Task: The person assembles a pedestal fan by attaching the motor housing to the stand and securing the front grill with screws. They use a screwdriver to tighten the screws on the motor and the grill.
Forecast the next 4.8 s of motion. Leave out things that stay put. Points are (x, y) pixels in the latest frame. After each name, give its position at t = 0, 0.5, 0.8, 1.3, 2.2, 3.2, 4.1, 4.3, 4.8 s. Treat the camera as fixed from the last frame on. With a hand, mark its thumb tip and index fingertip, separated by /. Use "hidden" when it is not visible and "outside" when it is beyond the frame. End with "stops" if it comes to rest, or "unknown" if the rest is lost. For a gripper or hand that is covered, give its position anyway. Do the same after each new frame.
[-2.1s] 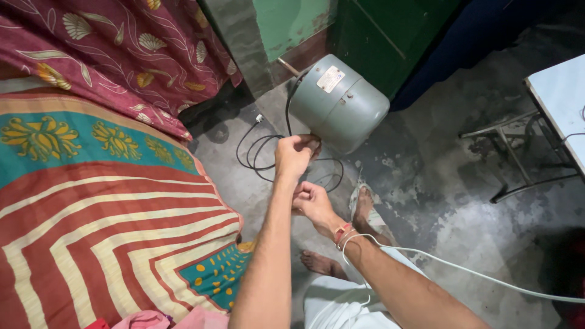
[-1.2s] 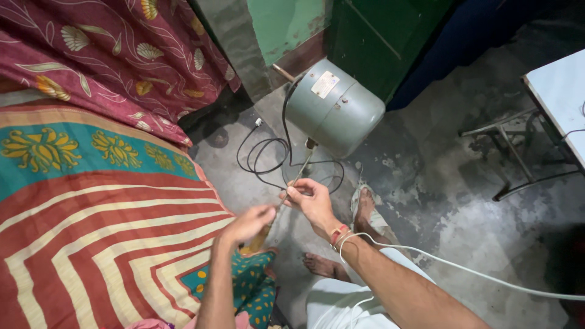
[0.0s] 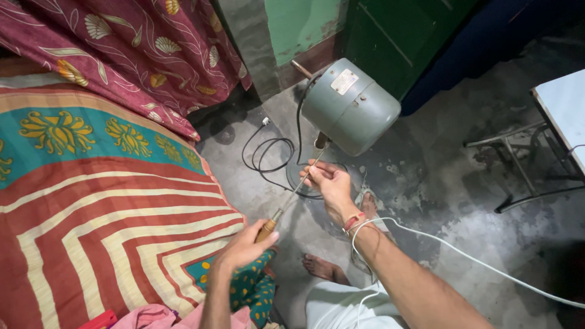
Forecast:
left hand: (277, 236)/(269, 218) (270, 236)/(258, 219) (266, 240)/(265, 226) (268, 237)/(272, 231) (273, 241)/(276, 235) (272, 243)/(263, 231) (258, 234)/(265, 227) stops
right hand: (313, 169)/(311, 163) (313, 163)/(311, 162) (315, 162)/(310, 159) (318, 161)/(315, 156) (322, 155)/(318, 150) (327, 151)/(327, 142) stops

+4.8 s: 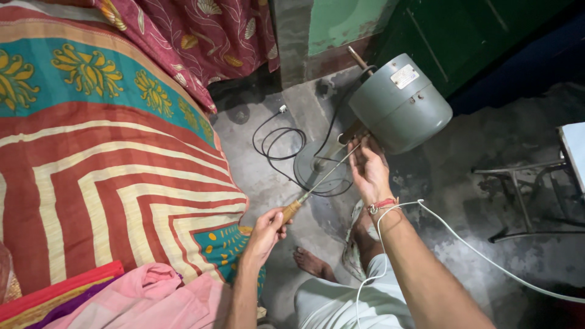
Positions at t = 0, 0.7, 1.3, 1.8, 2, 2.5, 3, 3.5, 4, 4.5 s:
grey fan motor on pedestal stand: (400, 102) (400, 102) (400, 102) (400, 102) (400, 102) (400, 102) (400, 102) (400, 102) (400, 102) (412, 100)
long screwdriver with wooden handle: (316, 186) (310, 181) (315, 182) (319, 184) (318, 181) (324, 181) (325, 184) (337, 195) (467, 185) (474, 130)
left hand: (281, 214)/(290, 210) (280, 210)/(280, 198) (285, 213)/(285, 206) (284, 208)/(292, 214) (281, 207)/(291, 214) (294, 210)/(299, 204) (298, 213)/(296, 203) (313, 230)/(321, 240) (342, 148)/(336, 133) (326, 52)/(327, 57)
right hand: (365, 145)/(367, 136) (364, 142)/(365, 137) (362, 143)/(360, 140) (364, 140)/(361, 139) (366, 145)/(363, 142) (364, 145)/(362, 142) (366, 146)/(363, 142) (350, 168)/(340, 170) (448, 175)/(449, 175) (452, 127)/(455, 119)

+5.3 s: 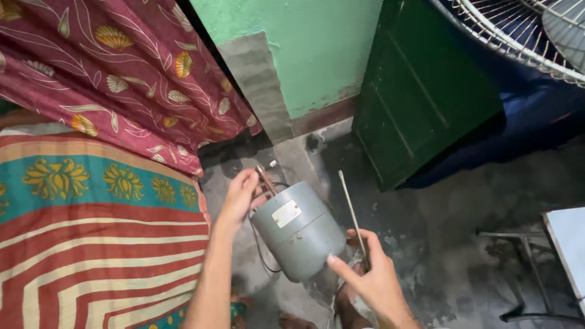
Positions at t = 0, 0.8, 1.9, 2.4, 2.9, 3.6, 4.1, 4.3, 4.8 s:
grey fan motor on pedestal stand: (300, 230) (308, 230) (255, 173) (235, 131) (255, 126) (270, 154) (292, 192) (295, 191) (289, 170)
long screwdriver with wooden handle: (358, 235) (355, 257) (263, 167) (249, 97) (267, 90) (273, 119) (308, 175) (316, 173) (301, 146)
left hand: (258, 171)/(265, 169) (276, 173)/(282, 175) (204, 175)/(204, 165) (203, 157)/(202, 152) (235, 161)/(234, 161) (261, 199)/(263, 201) (271, 238)/(273, 239) (276, 238)/(278, 236) (269, 216)/(271, 216)
right hand: (330, 258)/(350, 232) (317, 263)/(353, 241) (251, 198)/(267, 165) (259, 129)/(247, 87) (255, 115)/(268, 76) (268, 145)/(266, 108) (283, 197)/(292, 154) (290, 198)/(298, 155) (283, 174)/(297, 134)

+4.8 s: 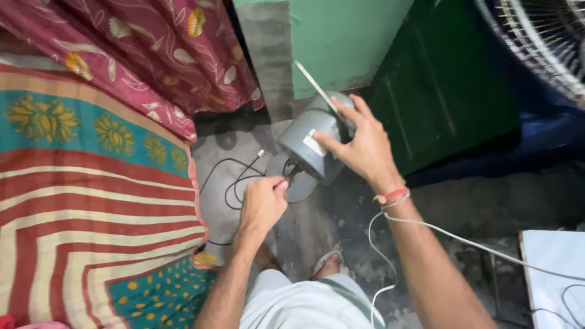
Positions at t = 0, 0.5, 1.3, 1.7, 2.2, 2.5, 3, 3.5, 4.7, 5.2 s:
grey fan motor on pedestal stand: (318, 139) (300, 140) (315, 71) (326, 65) (346, 81) (324, 76) (261, 78) (246, 78) (261, 76) (260, 77)
long screwdriver with wooden handle: (340, 114) (342, 128) (350, 43) (353, 53) (366, 73) (335, 61) (263, 47) (241, 50) (388, 178) (382, 179)
left hand: (288, 183)/(289, 184) (273, 166)/(276, 166) (287, 104)/(289, 106) (299, 107)/(299, 111) (362, 158)/(362, 167) (333, 149)/(337, 155) (274, 132)/(282, 136) (277, 132)/(285, 137) (281, 146)/(268, 149) (263, 120)/(267, 121)
right hand: (318, 139)/(337, 101) (314, 138)/(345, 115) (327, 55)/(349, 34) (336, 55)/(353, 31) (356, 85)/(353, 60) (322, 79)/(322, 50) (248, 64)/(248, 37) (231, 67)/(226, 42) (375, 183)/(374, 178) (368, 183)/(367, 179)

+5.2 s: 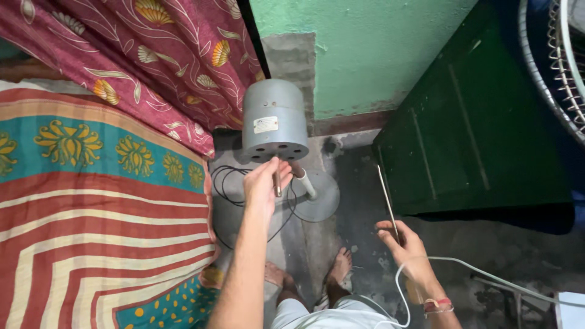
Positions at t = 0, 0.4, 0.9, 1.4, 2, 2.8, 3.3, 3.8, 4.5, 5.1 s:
grey fan motor on pedestal stand: (275, 120) (271, 116) (271, 116) (271, 113) (301, 117) (328, 133) (340, 110) (362, 113) (417, 139) (410, 129)
long screwdriver with wooden handle: (396, 230) (397, 225) (347, 182) (300, 104) (341, 120) (361, 158) (380, 110) (409, 122) (454, 166) (454, 180)
left hand: (275, 158)/(280, 158) (263, 170)/(263, 169) (268, 171)/(275, 176) (279, 211)/(280, 213) (265, 119)/(263, 116) (330, 134)/(303, 100) (341, 91)/(308, 78) (365, 107)/(319, 93) (426, 131)/(382, 104) (420, 121)/(377, 95)
right hand: (381, 233)/(379, 227) (382, 228)/(380, 223) (323, 182)/(333, 172) (260, 119)/(299, 93) (302, 123)/(335, 116) (321, 155)/(355, 154) (341, 110)/(370, 112) (375, 124)/(394, 112) (434, 158)/(451, 156) (443, 160)/(443, 159)

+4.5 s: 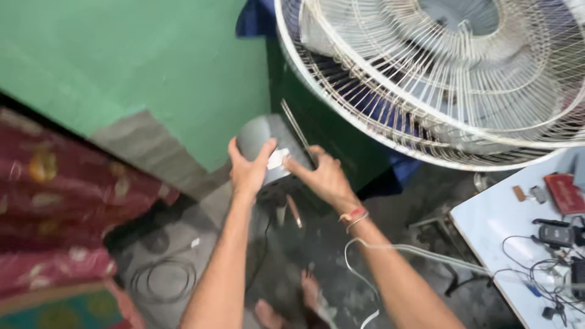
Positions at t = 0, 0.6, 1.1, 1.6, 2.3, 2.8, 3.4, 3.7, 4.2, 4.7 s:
grey fan motor on pedestal stand: (272, 151) (265, 145) (301, 213) (347, 274) (366, 286) (362, 264) (381, 260) (380, 254) (389, 267) (389, 267)
long screwdriver with wooden handle: (311, 157) (320, 167) (343, 202) (389, 260) (417, 276) (410, 255) (546, 264) (561, 239) (545, 179) (501, 195)
white wire fan grill with open centre: (448, 50) (448, 50) (448, 50) (448, 50) (448, 50) (448, 50) (448, 50) (448, 50) (448, 50) outside
left hand: (272, 142)/(232, 136) (264, 137)/(226, 130) (267, 209)/(285, 209) (311, 268)/(299, 272) (345, 305)/(345, 277) (364, 277)/(317, 275) (381, 250)/(337, 233) (381, 243)/(351, 225) (517, 185)/(558, 147) (492, 116)/(498, 115)
right hand: (288, 162)/(308, 149) (298, 158)/(307, 153) (322, 222)/(324, 199) (365, 281)/(358, 252) (406, 302)/(391, 275) (400, 263)/(384, 247) (531, 275)/(517, 265) (545, 250)/(535, 239) (545, 186)/(524, 180) (480, 196)/(468, 193)

